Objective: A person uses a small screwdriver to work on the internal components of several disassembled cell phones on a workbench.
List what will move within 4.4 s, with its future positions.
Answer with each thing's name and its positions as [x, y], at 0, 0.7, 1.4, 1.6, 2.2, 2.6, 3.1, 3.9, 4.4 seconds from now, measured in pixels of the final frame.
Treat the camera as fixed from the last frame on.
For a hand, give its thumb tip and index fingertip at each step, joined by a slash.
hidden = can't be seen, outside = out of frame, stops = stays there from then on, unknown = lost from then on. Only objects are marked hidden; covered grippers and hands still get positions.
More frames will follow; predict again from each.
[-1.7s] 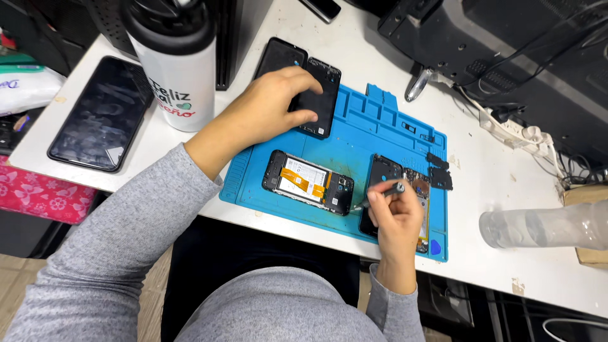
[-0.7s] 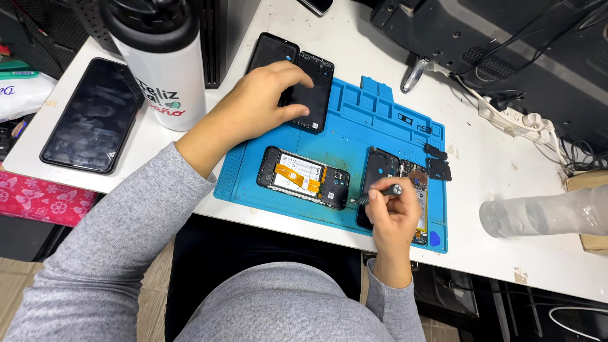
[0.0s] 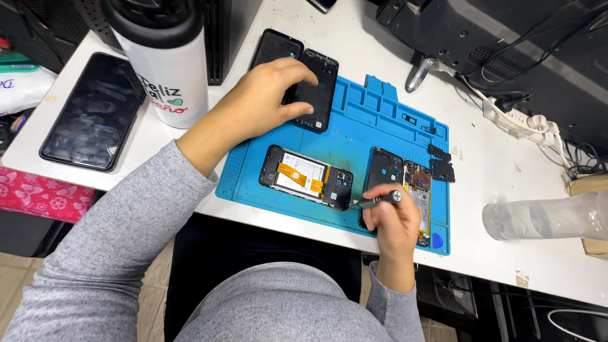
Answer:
left hand: [310, 109]/[315, 85] [291, 129]/[298, 107] [298, 130]/[301, 104] [301, 133]/[305, 104] [298, 126]/[302, 97] [298, 125]/[303, 98] [302, 122]/[307, 97] [300, 121]/[303, 98] [296, 121]/[303, 97]
right hand: [374, 199]/[368, 198] [384, 202]/[367, 195] [376, 191]/[372, 192] [369, 194]/[362, 194] [370, 199]/[360, 192] [368, 198]/[363, 187] [367, 189]/[372, 192] [370, 186]/[358, 184] [366, 189]/[364, 194]

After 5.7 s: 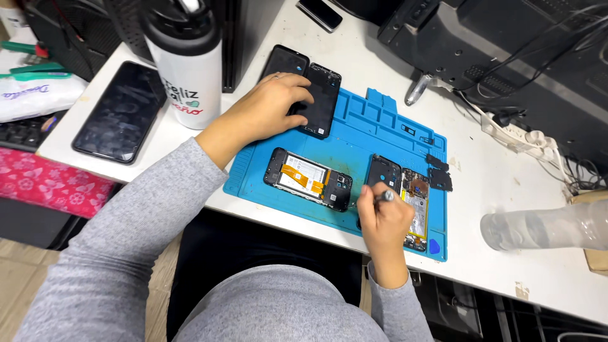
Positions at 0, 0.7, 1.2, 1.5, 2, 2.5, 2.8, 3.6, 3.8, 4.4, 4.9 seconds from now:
small gray precision screwdriver: [375, 200] [375, 200] [372, 208] [366, 203] [405, 201] [425, 218] [426, 220] [419, 229] [419, 227] [421, 227] [431, 199]
left hand: [302, 122]/[307, 104] [303, 121]/[308, 104] [305, 122]/[314, 101] [301, 125]/[307, 107] [303, 123]/[310, 105] [302, 123]/[308, 104] [303, 123]/[310, 105] [346, 144]/[340, 142] [348, 139]/[339, 146] [354, 133]/[349, 142] [355, 140]/[356, 142]
right hand: [366, 190]/[362, 205] [372, 190]/[363, 198] [366, 197]/[375, 218] [362, 206]/[352, 205] [408, 191]/[398, 218] [447, 217]/[416, 217] [449, 218]/[418, 221] [435, 224]/[405, 225] [438, 224]/[410, 224] [437, 225]/[410, 227] [431, 205]/[434, 199]

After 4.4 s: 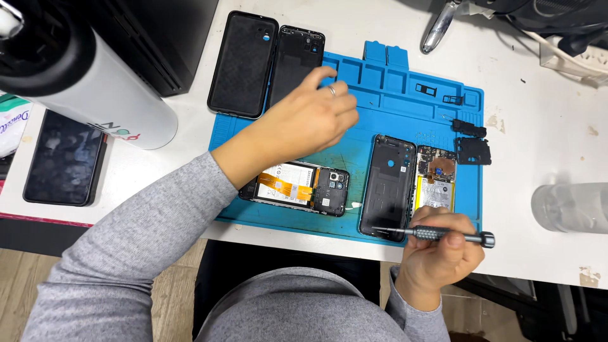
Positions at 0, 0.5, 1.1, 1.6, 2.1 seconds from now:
small gray precision screwdriver: [434, 234] [449, 194] [420, 207] stops
left hand: [342, 112]/[338, 125] [340, 126]/[340, 130] [339, 135]/[341, 138] [339, 139]/[336, 145] [339, 143]/[336, 145]
right hand: [453, 237]/[422, 229] [447, 205]/[455, 191] [422, 204]/[421, 200] stops

